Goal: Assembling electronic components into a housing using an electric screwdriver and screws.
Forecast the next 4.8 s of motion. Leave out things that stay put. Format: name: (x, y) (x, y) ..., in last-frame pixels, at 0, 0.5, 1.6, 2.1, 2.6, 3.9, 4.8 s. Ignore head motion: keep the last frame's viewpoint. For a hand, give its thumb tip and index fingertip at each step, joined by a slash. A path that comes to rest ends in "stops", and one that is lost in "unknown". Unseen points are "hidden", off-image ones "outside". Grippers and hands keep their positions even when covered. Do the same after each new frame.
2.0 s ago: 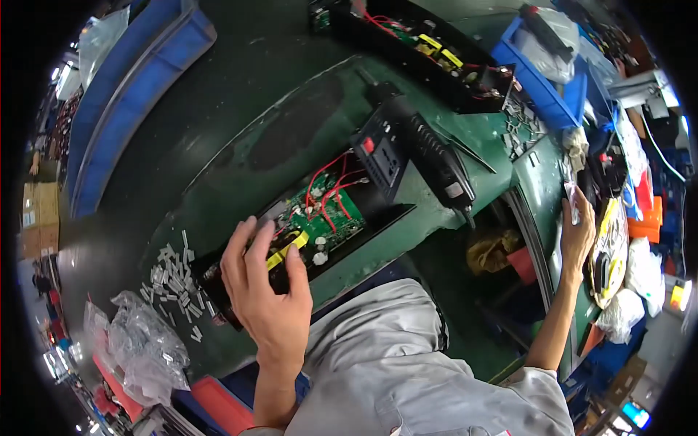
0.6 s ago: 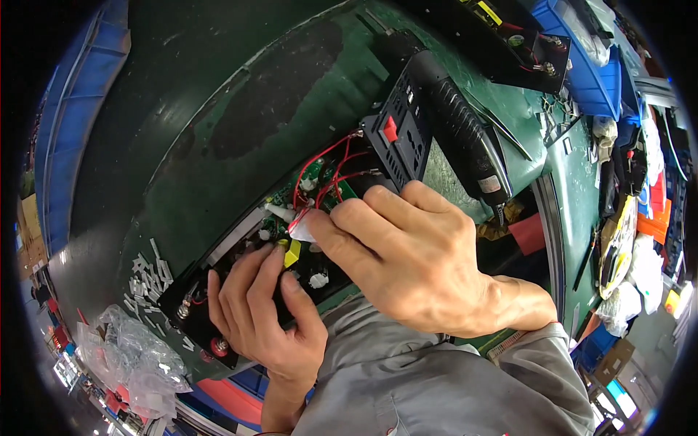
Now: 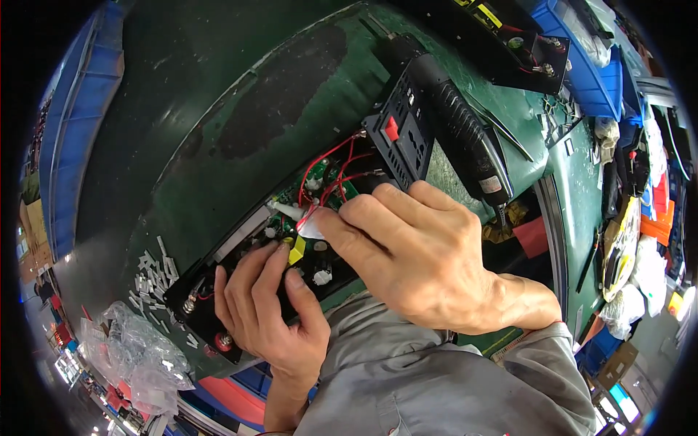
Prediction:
black inverter housing with circuit board: (305, 229) (307, 226) (315, 182) (176, 42) (115, 123) stops
black inverter housing with circuit board: (491, 29) (491, 29) (491, 29) (491, 29) outside (275, 192) (282, 177)
white glue tube: (309, 223) (311, 225) (584, 196) (563, 187) (594, 217) stops
black electric screwdriver: (461, 133) (461, 133) (461, 133) (461, 133) (469, 119) (471, 100) (439, 96)
left hand: (286, 271)/(277, 248) (288, 271)/(280, 247) (283, 292)/(213, 189) (135, 49)/(90, 70) outside/(391, 30) (252, 216)/(277, 251) (234, 197)/(231, 220)
right hand: (355, 254)/(329, 215) (352, 254)/(325, 217) (591, 209)/(596, 196) (567, 190)/(573, 175) (462, 168)/(491, 128) (468, 131)/(496, 93) (439, 179)/(424, 153)

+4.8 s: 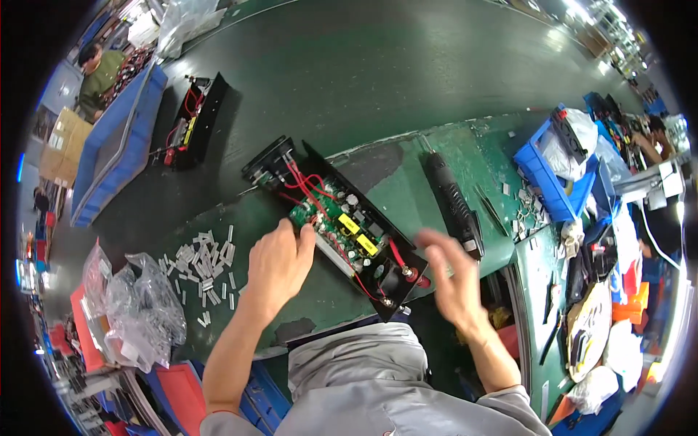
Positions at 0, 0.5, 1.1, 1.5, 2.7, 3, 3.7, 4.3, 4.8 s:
black inverter housing with circuit board: (340, 226) (332, 249) (314, 266) stops
clear plastic bag: (153, 300) (153, 300) (153, 300) (149, 292) (150, 291) (186, 263) (200, 256) (213, 249) (243, 187)
left hand: (302, 227)/(287, 243) (334, 215)/(320, 214) (156, 304)/(147, 295) (159, 316)/(152, 312) (154, 315)/(149, 299) (192, 286)/(183, 285) (174, 304)/(173, 300) (215, 275)/(177, 247) (215, 226)/(212, 200)
right hand: (434, 249)/(428, 234) (390, 279)/(392, 258) (401, 267)/(398, 256) (386, 277)/(379, 269) (192, 275)/(147, 292) (205, 306)/(193, 303) (213, 267)/(213, 261) (244, 249)/(233, 240) (280, 255)/(274, 222)

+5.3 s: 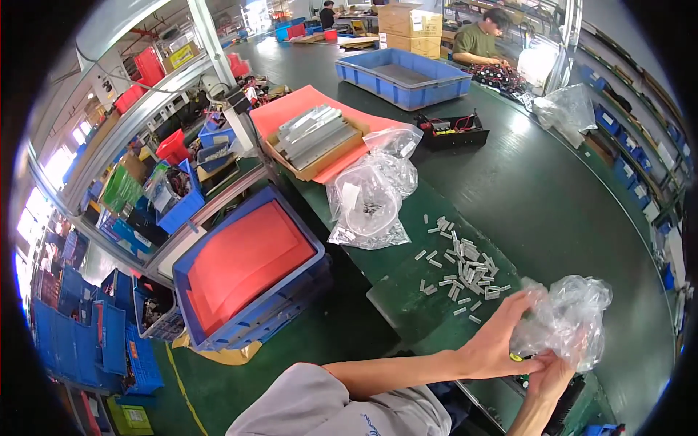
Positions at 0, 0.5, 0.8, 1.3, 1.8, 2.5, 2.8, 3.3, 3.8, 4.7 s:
clear plastic bag: (564, 322) (536, 316) (496, 327) (452, 378) (507, 404) (506, 401) (486, 386) (375, 263) (234, 205) (220, 148)
left hand: (537, 357)/(537, 299) (496, 369)/(509, 356) (494, 330)/(498, 315) (431, 358)/(434, 347) (487, 386)/(493, 387) (496, 396)/(519, 374) (475, 378)/(486, 373) (356, 256)/(361, 247) (226, 209)/(226, 201) (223, 164)/(219, 155)
right hand: (575, 339)/(573, 312) (540, 316)/(539, 310) (495, 334)/(488, 328) (495, 373)/(488, 365) (516, 420)/(522, 412) (527, 393)/(536, 390) (508, 375)/(523, 372) (419, 355)/(425, 351) (411, 310)/(413, 305) (407, 322)/(407, 315)

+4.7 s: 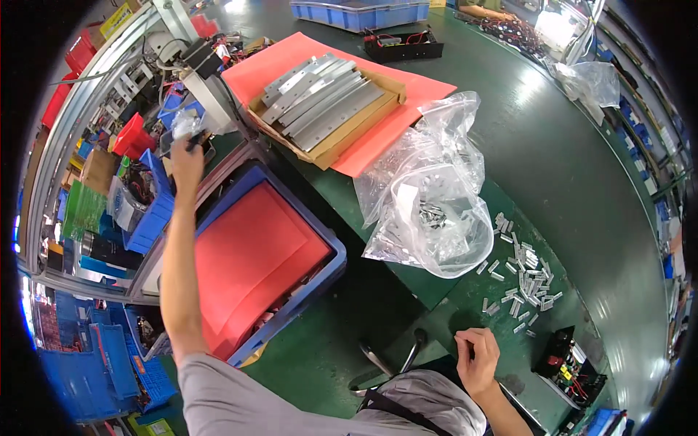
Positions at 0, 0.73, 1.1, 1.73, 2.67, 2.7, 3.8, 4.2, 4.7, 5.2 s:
metal tweezers: (573, 424) (573, 424) (573, 424) (573, 424) (573, 424) (573, 424) (573, 424) (557, 404) (520, 358) (452, 339)
left hand: (193, 145)/(186, 134) (520, 363)/(535, 362) (539, 385)/(553, 377) (533, 393)/(548, 379) (529, 388)/(544, 377) (529, 388)/(545, 376) (525, 386)/(540, 379) (552, 409)/(563, 401) (527, 392)/(528, 392) (472, 346)/(469, 350)
right hand: (456, 341)/(459, 337) (498, 405)/(507, 398) (518, 400)/(529, 401) (518, 400)/(530, 401) (518, 397)/(530, 398) (517, 397)/(530, 398) (572, 415)/(578, 413) (588, 417)/(593, 415) (541, 387)/(546, 376) (472, 311)/(472, 310)

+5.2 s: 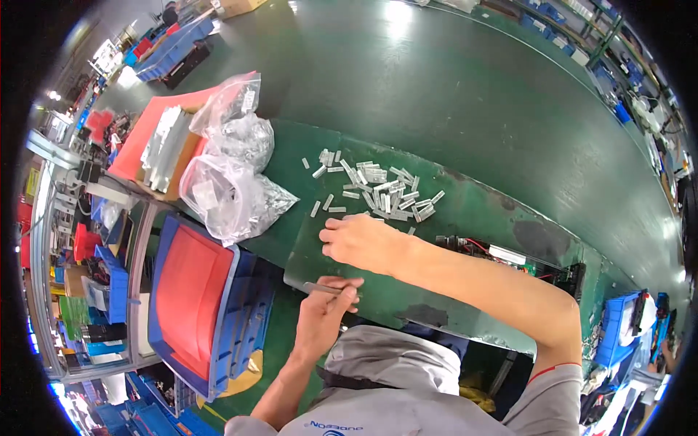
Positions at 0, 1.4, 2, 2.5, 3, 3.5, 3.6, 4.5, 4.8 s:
black electric screwdriver: (577, 281) (577, 281) (577, 281) (577, 281) (563, 323) (486, 372) (470, 372) (471, 362) (478, 360)
metal tweezers: (327, 290) (472, 298) (482, 303) (486, 300) (490, 301) (482, 301) stops
small metal clamp bar: hidden (487, 326) (502, 324) (496, 299) stops
left hand: (346, 290)/(354, 295) (472, 301)/(476, 290) (486, 311)/(484, 297) (472, 304)/(482, 298) (468, 303)/(473, 299) (470, 298)/(479, 294) (471, 300)/(481, 297) stops
right hand: (337, 255)/(339, 253) (488, 332)/(492, 323) (499, 328)/(501, 317) (558, 345)/(565, 340) (522, 350)/(552, 340) (439, 395)/(449, 384) (429, 398)/(441, 383) (452, 393)/(439, 379) (470, 389)/(433, 386)

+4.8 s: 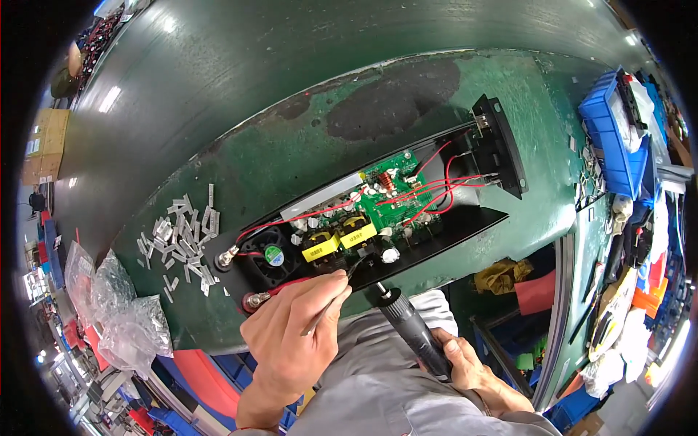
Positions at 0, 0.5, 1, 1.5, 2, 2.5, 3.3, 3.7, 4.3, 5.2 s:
metal tweezers: (337, 294) (337, 295) (338, 298) (274, 317) (321, 325) (350, 328) (370, 308) (372, 308) (368, 314) (366, 310)
left hand: (335, 290)/(333, 284) (335, 298)/(336, 281) (339, 297)/(338, 282) (273, 328)/(259, 317) (327, 295)/(320, 259) (351, 311)/(335, 277) (345, 306)/(354, 269) (340, 302)/(351, 271) (334, 295)/(351, 268) (333, 299)/(351, 268)
right hand: (448, 345)/(416, 343) (453, 340)/(409, 349) (442, 356)/(407, 352) (414, 373)/(405, 354) (410, 373)/(406, 359) (412, 376)/(409, 361) (410, 374)/(412, 364) (423, 359)/(407, 359) (426, 358)/(405, 357) (446, 349)/(403, 357)

